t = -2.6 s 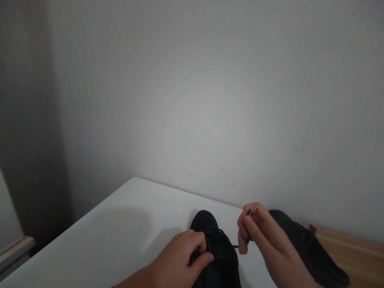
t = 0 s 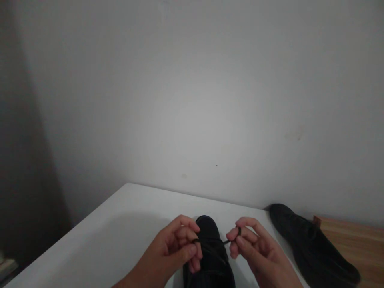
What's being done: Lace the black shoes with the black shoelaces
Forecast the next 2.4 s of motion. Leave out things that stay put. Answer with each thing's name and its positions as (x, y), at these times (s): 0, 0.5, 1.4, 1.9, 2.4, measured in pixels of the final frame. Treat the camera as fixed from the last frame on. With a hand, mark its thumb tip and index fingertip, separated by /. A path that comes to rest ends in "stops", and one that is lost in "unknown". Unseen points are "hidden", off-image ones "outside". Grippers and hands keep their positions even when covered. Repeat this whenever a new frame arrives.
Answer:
black shoelace: (216, 244) (214, 251) (216, 248) (214, 252) (215, 252)
left hand: (200, 246)/(201, 236) (182, 212)/(187, 227) (188, 236)/(202, 239) (194, 252)/(197, 263) (192, 256)/(197, 268)
right hand: (238, 235)/(235, 225) (263, 231)/(247, 215) (238, 256)/(237, 260) (244, 267)/(239, 269) (246, 266)/(243, 268)

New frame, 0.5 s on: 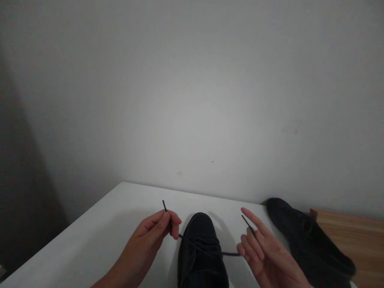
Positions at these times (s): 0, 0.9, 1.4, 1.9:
left hand: (173, 212)/(179, 226) (180, 236)/(195, 238) (187, 252)/(190, 263) (185, 255)/(189, 268)
right hand: (257, 229)/(243, 212) (233, 254)/(232, 259) (239, 265)/(234, 267) (241, 264)/(237, 266)

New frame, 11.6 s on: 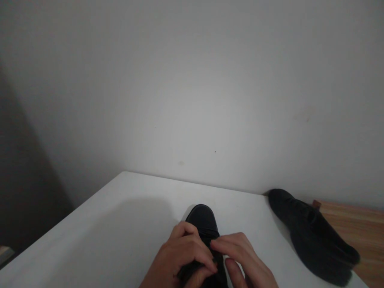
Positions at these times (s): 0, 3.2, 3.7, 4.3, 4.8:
black shoelace: (211, 252) (215, 260) (211, 260) (215, 257) (208, 243)
left hand: (212, 267)/(215, 276) (211, 260)/(216, 265) (201, 264)/(204, 269) (209, 264)/(216, 286) (211, 282)/outside
right hand: (220, 260)/(208, 247) (216, 268)/(213, 264) (218, 274)/(217, 283) (219, 256)/(210, 258) (217, 256)/(205, 254)

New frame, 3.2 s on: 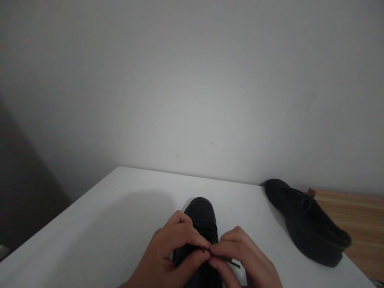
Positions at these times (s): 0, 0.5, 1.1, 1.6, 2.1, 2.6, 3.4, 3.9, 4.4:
black shoe: (200, 238) (200, 238) (200, 238) (200, 238) (200, 238) (200, 238) (200, 238) (235, 232) (258, 228)
black shoelace: (210, 251) (207, 251) (210, 249) (203, 236) (204, 233) (204, 245) (206, 240) (204, 245) (204, 245)
left hand: (206, 252)/(211, 256) (196, 255)/(200, 260) (204, 256)/(211, 277) (205, 276)/(217, 279) (202, 270)/(216, 258) (200, 261)/(206, 278) (207, 282)/(209, 269) (181, 233)/(194, 236) (187, 235)/(199, 244)
right hand: (212, 259)/(208, 256) (214, 264)/(213, 273) (215, 247)/(205, 250) (213, 247)/(201, 246) (214, 245)/(206, 250) (220, 250)/(214, 252) (224, 243)/(217, 241) unknown

